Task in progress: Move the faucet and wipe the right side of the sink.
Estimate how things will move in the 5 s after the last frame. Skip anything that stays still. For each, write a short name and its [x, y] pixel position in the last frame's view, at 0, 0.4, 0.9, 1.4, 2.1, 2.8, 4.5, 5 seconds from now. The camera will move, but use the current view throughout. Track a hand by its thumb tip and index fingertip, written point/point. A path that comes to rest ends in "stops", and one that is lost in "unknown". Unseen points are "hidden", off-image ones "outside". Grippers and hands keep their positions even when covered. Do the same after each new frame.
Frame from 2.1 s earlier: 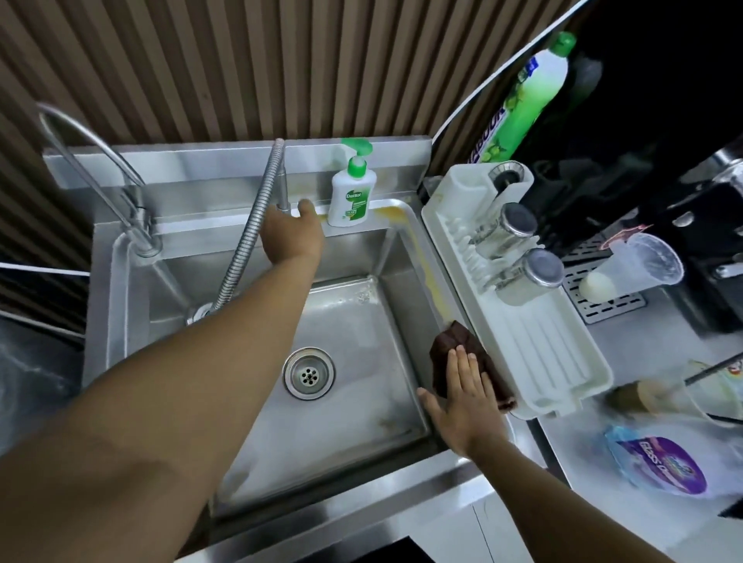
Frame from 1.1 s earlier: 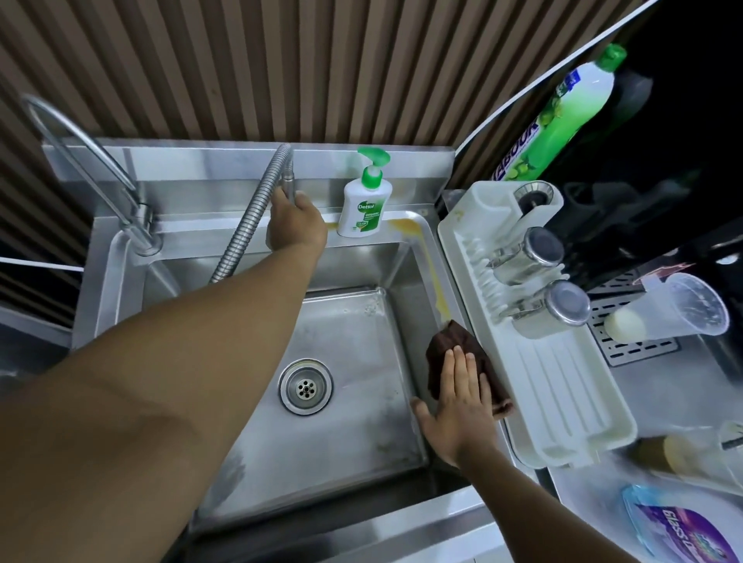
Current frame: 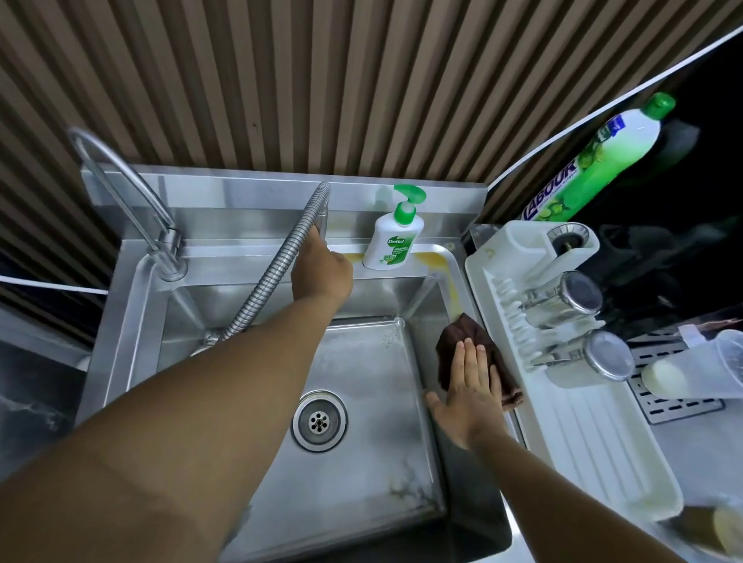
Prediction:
brown cleaning cloth: [472, 354] [454, 294] [473, 368] [453, 314] [449, 359] [462, 395] [468, 393] [446, 312]
flexible metal faucet: [282, 259] [278, 264] [273, 264] [269, 263] [268, 261] [265, 240] [263, 243] [260, 263]
left hand: [328, 254]/[313, 226] [331, 255]/[313, 226] [334, 257]/[313, 226] [332, 258]/[314, 231] [331, 257]/[316, 231] [331, 261]/[318, 239] stops
right hand: [432, 388]/[466, 341] [412, 323]/[446, 285] [434, 404]/[466, 361] [429, 346]/[428, 310] [436, 397]/[439, 373] [460, 447]/[460, 425] [462, 445]/[460, 425] [439, 353]/[434, 325]

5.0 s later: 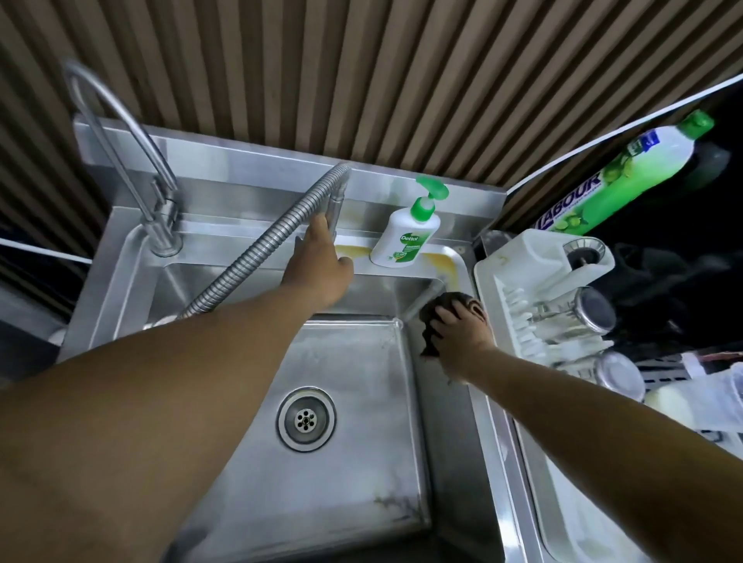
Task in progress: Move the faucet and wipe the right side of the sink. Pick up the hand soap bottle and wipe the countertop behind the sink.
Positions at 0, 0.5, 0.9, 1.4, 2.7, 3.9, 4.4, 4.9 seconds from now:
brown cleaning cloth: [449, 316] [437, 306] [463, 355] [461, 305] [461, 302] [444, 289] [446, 287] [449, 182]
white hand soap bottle with green pump: [407, 232] [407, 232] [407, 232] [407, 232] [407, 232] [396, 238] [360, 260] [329, 269]
left hand: [341, 257]/[329, 228] [339, 256]/[329, 231] [342, 256]/[327, 228] [341, 257]/[329, 233] [343, 258]/[330, 230] [418, 246]/[398, 227] [388, 266]/[367, 247] [348, 267]/[340, 245]
right hand: [439, 357]/[435, 328] [422, 326]/[421, 314] [454, 405]/[450, 361] [430, 320]/[457, 290] [430, 321]/[463, 292] [416, 336]/[448, 299] [436, 290]/[441, 278] [427, 195]/[454, 174]

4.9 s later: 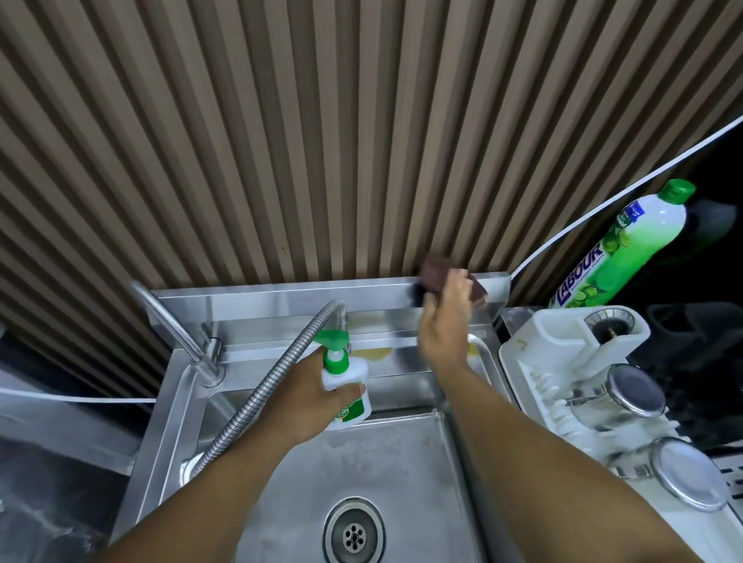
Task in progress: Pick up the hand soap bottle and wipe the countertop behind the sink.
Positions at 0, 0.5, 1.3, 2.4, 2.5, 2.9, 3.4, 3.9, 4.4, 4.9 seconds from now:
brown cleaning cloth: [448, 282] [474, 285] [475, 290] [388, 348] [386, 348] [388, 348] [385, 349] [382, 351] [382, 347] [372, 345]
white hand soap bottle with green pump: [344, 387] [341, 384] [336, 381] [328, 395] [328, 396] [326, 396] [327, 394] [316, 403] stops
left hand: [359, 385]/[349, 364] [355, 380]/[346, 356] [351, 376]/[336, 350] [343, 389]/[330, 363] [343, 390]/[332, 363] [343, 391]/[333, 368] [344, 391]/[337, 373] [332, 402]/[325, 382] stops
right hand: [430, 298]/[453, 273] [462, 309]/[476, 274] [469, 283]/[502, 292] [370, 370]/[374, 334] [363, 374]/[360, 338] [362, 364]/[357, 335] [357, 382]/[363, 358] [365, 389]/[359, 361] [371, 358]/[351, 348] [366, 366]/[347, 350]

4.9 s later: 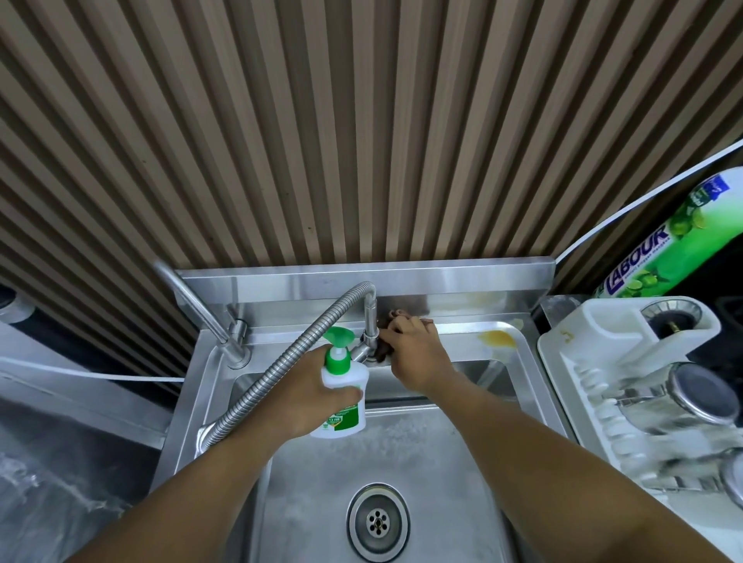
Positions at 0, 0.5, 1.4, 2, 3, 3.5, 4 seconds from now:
brown cleaning cloth: [401, 331] [411, 353] [428, 348] [507, 334] [502, 342] stops
white hand soap bottle with green pump: [342, 391] [330, 394] [333, 390] [347, 389] [376, 382] [368, 373] [360, 373]
left hand: [360, 389]/[351, 368] [349, 394]/[343, 374] [351, 390]/[344, 372] [364, 390]/[352, 374] [394, 384]/[382, 365] [385, 374]/[373, 358] [378, 377]/[367, 358]
right hand: [394, 353]/[374, 335] [402, 398]/[393, 357] [406, 376]/[409, 354] [470, 335]/[505, 321] [459, 340]/[500, 327] [454, 337]/[497, 325] [459, 344]/[471, 335]

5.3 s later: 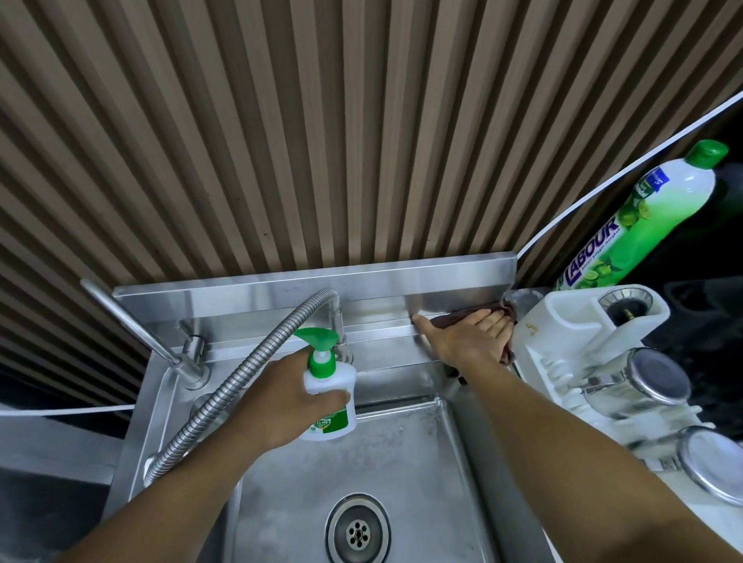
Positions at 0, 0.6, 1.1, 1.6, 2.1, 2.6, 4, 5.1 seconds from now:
brown cleaning cloth: [472, 329] [464, 359] [478, 334] [410, 351] [463, 340] [443, 340] [471, 347] [433, 360]
white hand soap bottle with green pump: [327, 392] [329, 395] [325, 400] [326, 397] [322, 404] [322, 404] [318, 413] [315, 419]
left hand: [346, 395]/[334, 376] [348, 398]/[337, 377] [344, 402]/[331, 385] [343, 404]/[332, 383] [340, 407]/[326, 388] [339, 407]/[327, 388] [336, 416]/[322, 394] [332, 424]/[319, 402]
right hand: [415, 312]/[492, 308] [403, 370]/[467, 339] [422, 327]/[482, 311] [364, 378]/[384, 336] [423, 335]/[462, 318] [412, 337]/[449, 317] [452, 368]/[474, 326] [441, 355]/[446, 347]

